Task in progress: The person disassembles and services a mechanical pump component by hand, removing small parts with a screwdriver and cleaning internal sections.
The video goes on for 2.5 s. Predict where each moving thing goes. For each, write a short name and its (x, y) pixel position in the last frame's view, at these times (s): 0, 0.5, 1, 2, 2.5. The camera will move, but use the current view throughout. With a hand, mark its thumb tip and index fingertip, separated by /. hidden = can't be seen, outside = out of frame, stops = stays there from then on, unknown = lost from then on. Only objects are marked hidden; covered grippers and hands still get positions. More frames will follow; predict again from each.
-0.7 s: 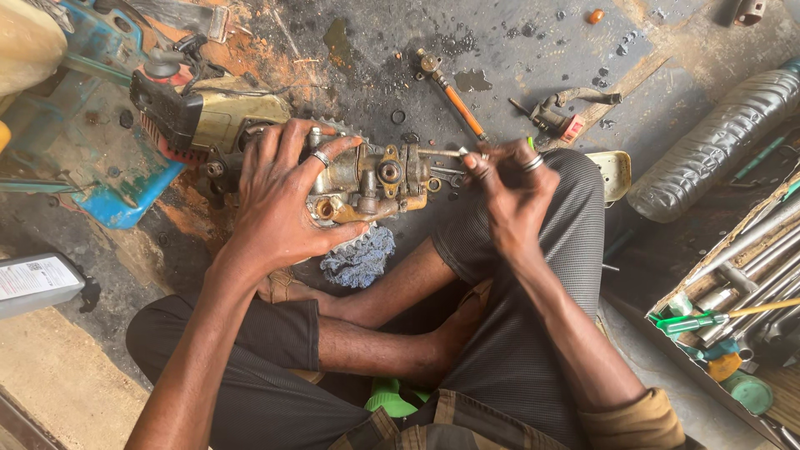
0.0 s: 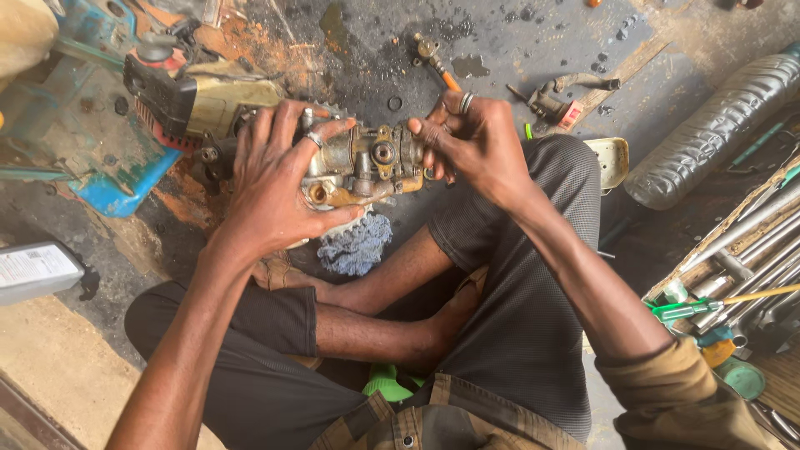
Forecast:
right hand: (421, 125)/(427, 140) (436, 133)/(433, 130) (428, 132)/(435, 131) (419, 125)/(425, 127) (419, 127)/(427, 124)

